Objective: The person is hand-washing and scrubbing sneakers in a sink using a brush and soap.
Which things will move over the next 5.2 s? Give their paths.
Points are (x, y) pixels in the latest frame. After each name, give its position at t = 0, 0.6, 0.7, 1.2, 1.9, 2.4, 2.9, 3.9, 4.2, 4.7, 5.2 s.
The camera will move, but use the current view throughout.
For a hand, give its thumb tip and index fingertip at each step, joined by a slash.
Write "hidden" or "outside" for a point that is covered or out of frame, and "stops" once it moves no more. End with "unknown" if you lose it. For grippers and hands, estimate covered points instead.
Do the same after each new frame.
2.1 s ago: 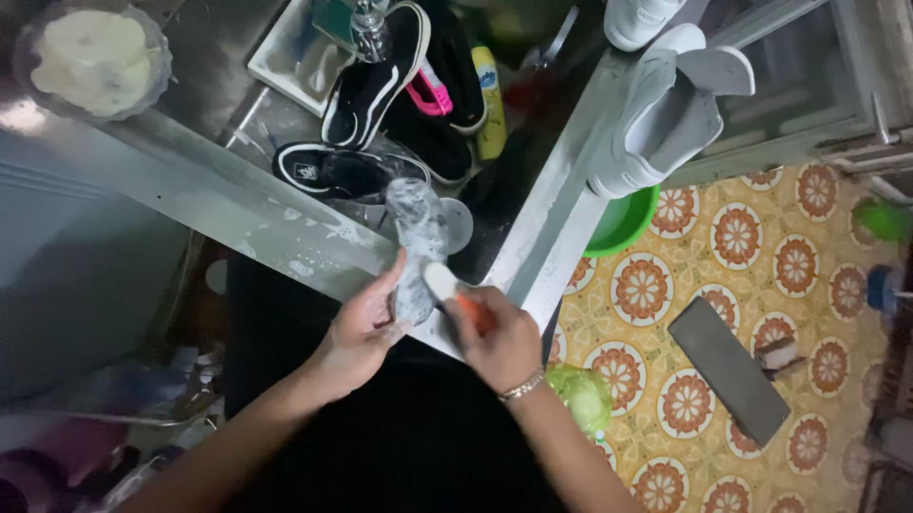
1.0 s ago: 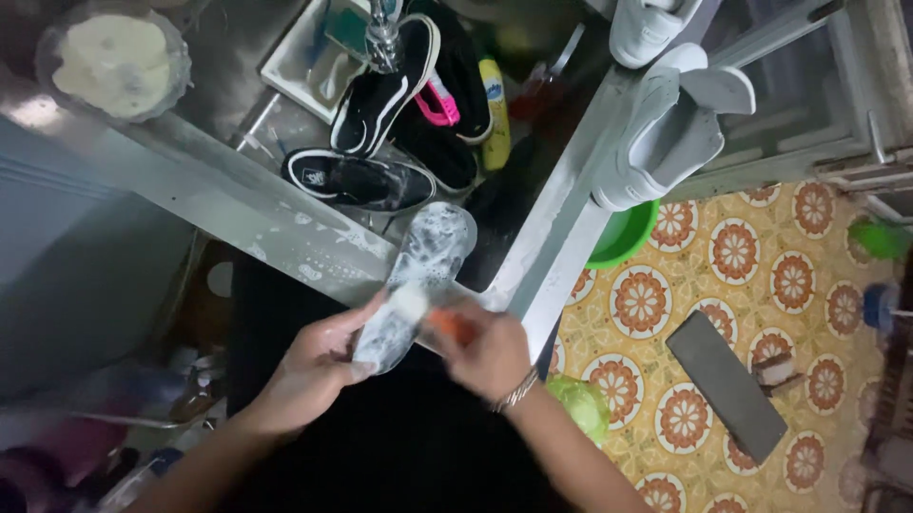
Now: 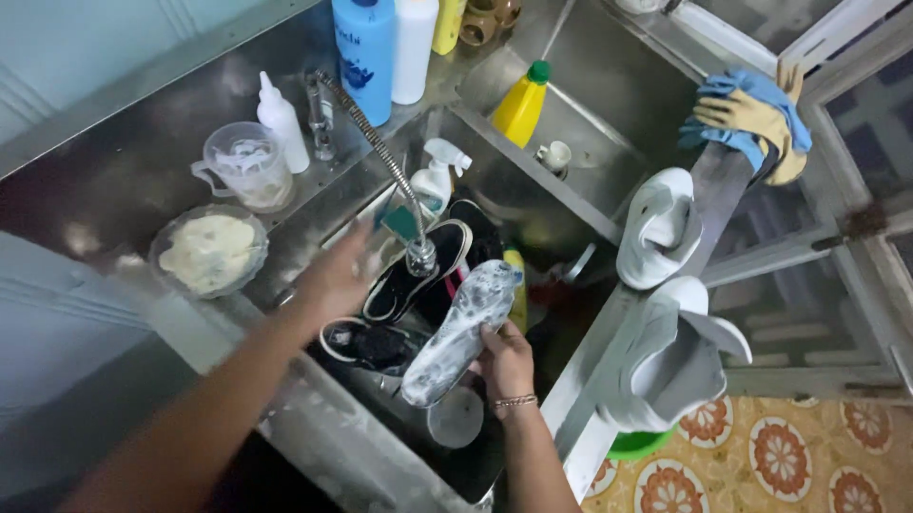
black insole with pale underside: (462, 332) (435, 328) (435, 329) (452, 326) (433, 343) (422, 351) (438, 332) (475, 303) (470, 334) (470, 329) (440, 300)
flexible chrome faucet with spray head: (415, 228) (415, 228) (415, 228) (415, 228) (409, 230) (430, 224) (434, 231) (430, 228) (426, 226) (420, 226) (412, 233)
left hand: (374, 264)/(365, 219) (374, 135)/(355, 95) (378, 170)/(374, 140) (419, 256)/(425, 258) (374, 234)/(393, 245) (418, 246)/(425, 246) (430, 247)/(440, 241) (430, 246)/(436, 247) (430, 245)/(434, 248) (431, 248)/(432, 255) (393, 262)/(408, 264)
right hand: (485, 327)/(480, 316) (460, 318)/(458, 306) (459, 319)/(455, 308) (473, 316)/(476, 307) (456, 326)/(464, 315) (441, 335)/(438, 309) (465, 316)/(463, 301) (503, 293)/(497, 291) (500, 286)/(441, 289) (521, 277)/(434, 266) (454, 302)/(455, 280)

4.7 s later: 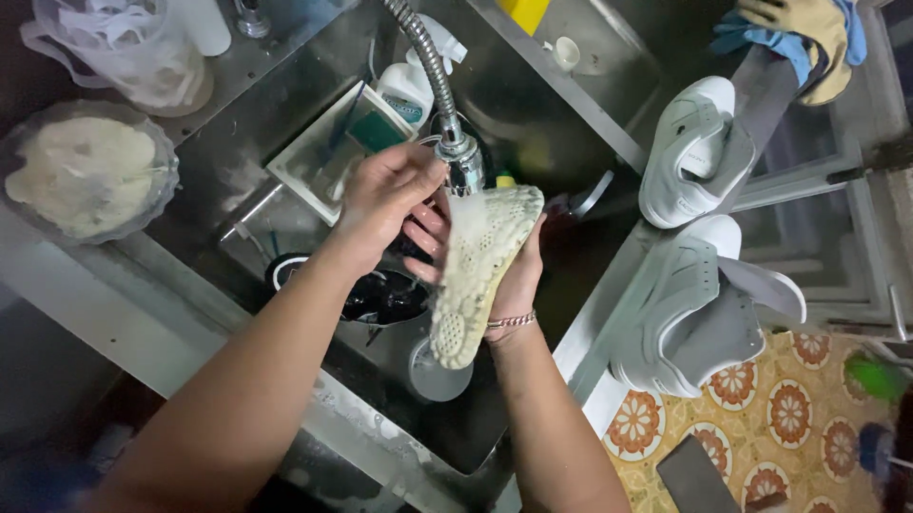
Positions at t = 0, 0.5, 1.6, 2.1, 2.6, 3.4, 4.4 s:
black insole with pale underside: (482, 271) (438, 232) (420, 239) (527, 218) (551, 265) (480, 253) hidden
black sneaker with white stripe: (368, 295) (368, 295) (353, 300) (437, 225) (460, 205) (462, 190) (468, 182)
flexible chrome faucet with spray head: (452, 138) (416, 146) (420, 153) stops
left hand: (439, 169)/(438, 178) (380, 184)/(399, 187) (361, 261)/(359, 259) (405, 232)/(397, 242) (448, 256)/(447, 209) (466, 213)/(458, 197) (466, 209)/(453, 196)
right hand: (548, 208)/(437, 192) (455, 235)/(456, 207) (451, 226)/(446, 208) (563, 209)/(566, 192) (541, 243)/(541, 237) (449, 280)/(461, 283) (441, 266)/(451, 255)

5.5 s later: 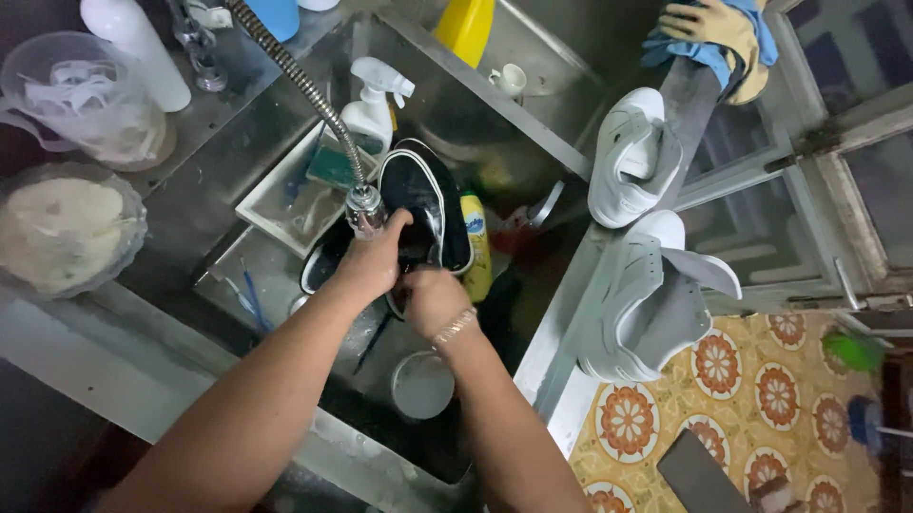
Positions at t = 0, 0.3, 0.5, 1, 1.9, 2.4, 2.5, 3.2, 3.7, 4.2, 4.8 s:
black sneaker with white stripe: (414, 214) (409, 253) (411, 280) (462, 259) (420, 283) (420, 273) (420, 269) (436, 230) (453, 226) (430, 253) (453, 243)
flexible chrome faucet with spray head: (359, 181) (359, 181) (359, 181) (352, 187) (385, 169) (385, 178) (384, 178) (370, 185) (370, 189) (363, 194) (350, 208)
left hand: (388, 254)/(407, 220) (380, 255)/(398, 241) (376, 272)/(386, 260) (357, 220)/(346, 204) (425, 193)/(420, 191) (415, 196)/(418, 198) (411, 197)/(417, 204) (391, 208)/(413, 222) (385, 208)/(404, 223) (383, 205)/(397, 215) (331, 178)/(382, 199)
right hand: (414, 297)/(404, 287) (460, 272)/(474, 257) (428, 265)/(406, 279) (446, 259)/(476, 223) (405, 275)/(414, 250) (407, 269)/(415, 252) (406, 263)/(413, 249) (422, 251)/(457, 214) (456, 224)/(457, 216) (441, 246)/(425, 245) (463, 229)/(454, 231)

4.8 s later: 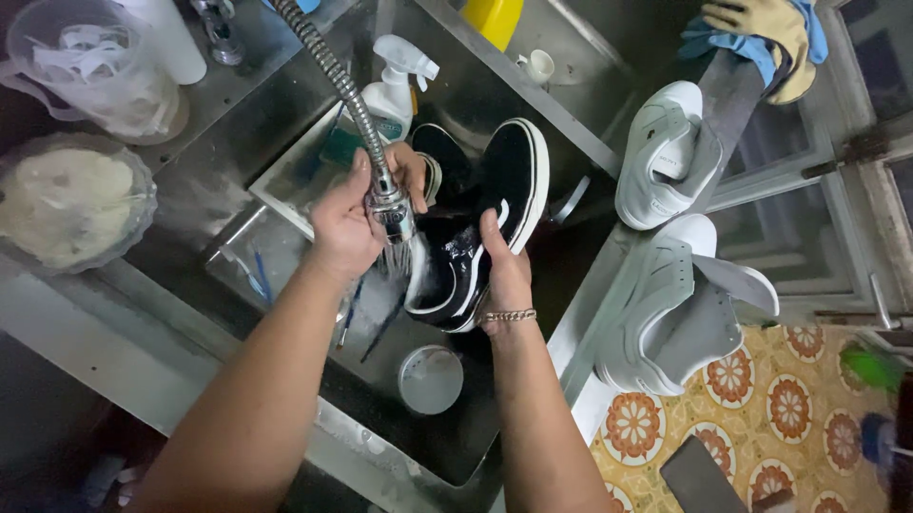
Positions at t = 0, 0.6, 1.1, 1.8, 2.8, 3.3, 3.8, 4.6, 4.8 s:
black sneaker with white stripe: (478, 228) (444, 233) (405, 297) (403, 277) (410, 279) (408, 277) (435, 253) (477, 231) (487, 232)
flexible chrome faucet with spray head: (384, 185) (388, 185) (399, 161) (403, 156) (418, 153) (430, 160) stops
left hand: (360, 152)/(410, 177) (418, 186)/(425, 212) (418, 167)/(393, 140) (436, 172)/(424, 173) (418, 161)/(417, 142) (414, 166)/(418, 139) (411, 172)/(420, 142) stops
right hand: (490, 214)/(479, 216) (483, 221)/(454, 225) (434, 242)/(398, 253) (392, 271)/(397, 252) (408, 257)/(402, 258) (401, 261)/(400, 253) (426, 242)/(433, 231) (478, 215)/(467, 206) (487, 215)/(479, 204)

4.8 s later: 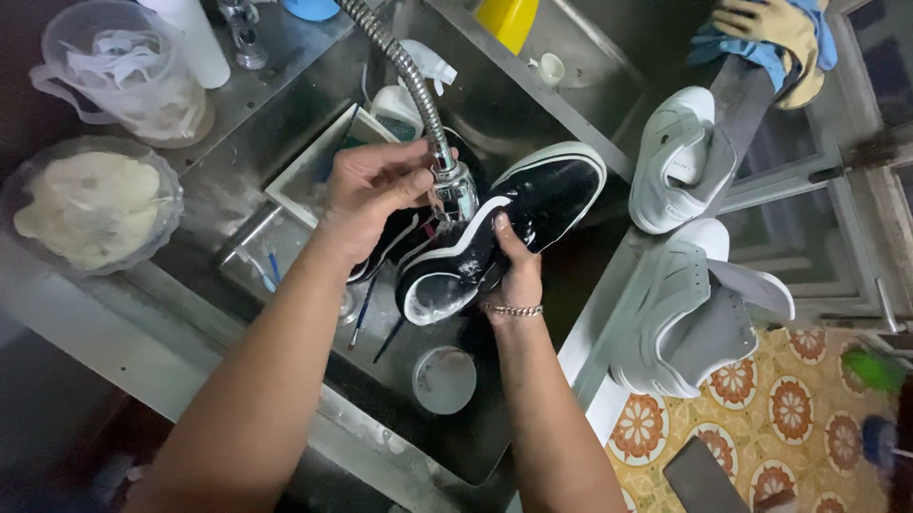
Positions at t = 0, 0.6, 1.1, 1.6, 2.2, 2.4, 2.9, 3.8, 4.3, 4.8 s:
black sneaker with white stripe: (499, 232) (526, 215) (465, 256) (431, 291) (432, 282) (439, 276) (458, 242) (543, 207) (551, 214) (575, 223)
flexible chrome faucet with spray head: (445, 162) (436, 168) (440, 160) (445, 156) (444, 152) (446, 152) (446, 156) (404, 166) stops
left hand: (426, 173)/(436, 146) (421, 176)/(433, 154) (423, 189)/(432, 142) (433, 191)/(441, 143) (431, 187)/(435, 143) (433, 187)/(436, 144) (429, 184)/(436, 157) (466, 215)/(470, 219) (460, 237)/(466, 221) (468, 251)/(490, 215)
right hand: (500, 216)/(491, 205) (523, 209)/(529, 195) (471, 235)/(464, 234) (440, 255)/(423, 256) (436, 259)/(426, 257) (435, 260)/(434, 249) (457, 234)/(461, 227) (534, 203)/(558, 196) (538, 207)/(569, 197) (558, 215)/(583, 212)

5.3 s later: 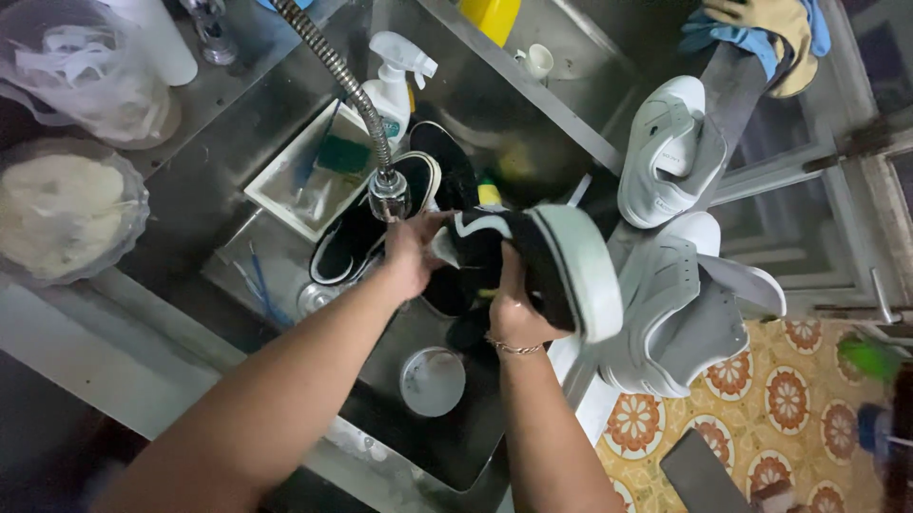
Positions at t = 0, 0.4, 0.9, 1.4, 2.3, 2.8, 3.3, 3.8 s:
black sneaker with white stripe: (528, 264) (551, 235) (487, 233) (450, 251) (442, 248) (456, 240) (429, 273) (425, 287)
flexible chrome faucet with spray head: (385, 168) (380, 170) (413, 162) (426, 157) (417, 159) (415, 164) (432, 149) (430, 144)
left hand: (425, 214)/(455, 213) (377, 156)/(395, 177) (377, 150)/(419, 148) (418, 179)/(409, 167) (400, 195)/(387, 184) (397, 200)/(377, 189) (423, 184)/(397, 182) (424, 177)/(389, 181)
right hand: (508, 245)/(542, 236) (526, 228)/(560, 225) (480, 227)/(501, 216) (447, 244)/(460, 227) (435, 249)/(446, 232) (454, 238)/(465, 227) (429, 253)/(433, 238) (419, 271)/(424, 255)

